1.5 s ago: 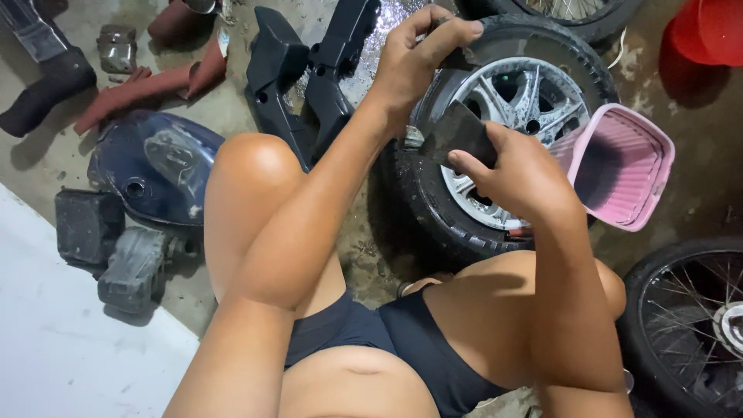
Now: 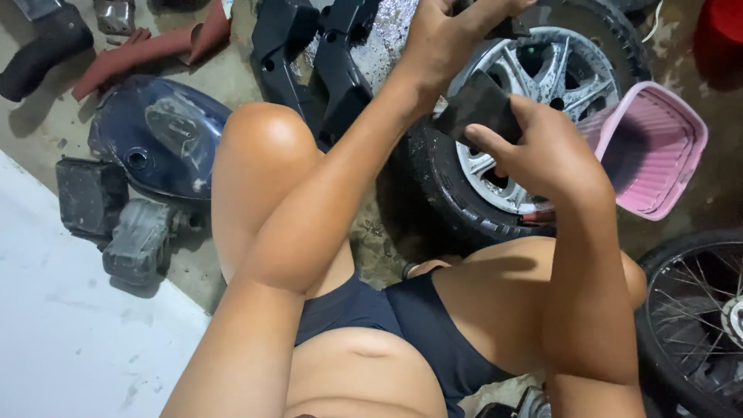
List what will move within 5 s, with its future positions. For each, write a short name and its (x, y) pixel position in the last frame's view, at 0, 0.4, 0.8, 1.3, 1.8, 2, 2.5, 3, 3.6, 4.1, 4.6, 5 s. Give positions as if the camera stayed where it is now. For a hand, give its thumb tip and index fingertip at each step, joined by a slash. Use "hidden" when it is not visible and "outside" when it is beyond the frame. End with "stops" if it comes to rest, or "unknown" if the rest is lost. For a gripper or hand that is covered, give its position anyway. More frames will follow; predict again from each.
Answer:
flat black rectangular sheet: (478, 109) (480, 106) (490, 110) (483, 114) (479, 127) (466, 123) (513, 90) (457, 125) (466, 122) (462, 124) stops
small dark worn scrubbing pad: (499, 19) (491, 18) (491, 20) (512, 46) (507, 54) (509, 61) (405, 24) (378, 53) (399, 59) (402, 65) stops
left hand: (522, 9)/(512, 1) (503, 1)/(498, 1) outside/(490, 3) (531, 31)/(518, 30) (534, 43)/(514, 37) (547, 51)/(525, 45) outside/(399, 3) (381, 47)/(392, 44) (414, 45)/(416, 56) (416, 48)/(413, 67) (415, 50)/(414, 71) (417, 59)/(415, 75)
right hand: (472, 129)/(490, 133) (471, 128)/(496, 133) (478, 135)/(495, 136) (471, 135)/(483, 141) (468, 143)/(489, 157) (457, 138)/(485, 149) (508, 113)/(506, 96) (463, 143)/(462, 131) (465, 142)/(478, 135) (462, 144)/(482, 143) stops

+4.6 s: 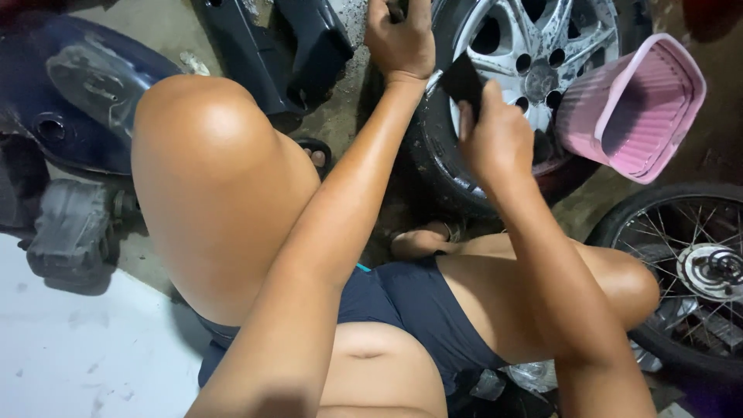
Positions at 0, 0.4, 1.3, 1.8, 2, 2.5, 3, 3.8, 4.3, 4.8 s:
flat black rectangular sheet: (463, 82) (461, 89) (460, 85) (477, 67) (472, 73) (477, 71) (472, 80) (471, 80) (472, 84) (477, 81)
left hand: outside/(410, 17) (414, 1)/(408, 22) (402, 5)/(400, 27) (360, 76)/(361, 87) (368, 63)/(367, 75) outside/(410, 9) outside/(411, 20) outside/(419, 10) outside/(425, 25) unknown
right hand: (463, 108)/(485, 109) (463, 107)/(484, 109) (465, 103)/(484, 105) (476, 92)/(491, 87) (473, 95)/(493, 100) (476, 94)/(493, 97) (472, 101)/(489, 99) (471, 103)/(490, 104) (471, 106)/(492, 107) (475, 102)/(497, 105)

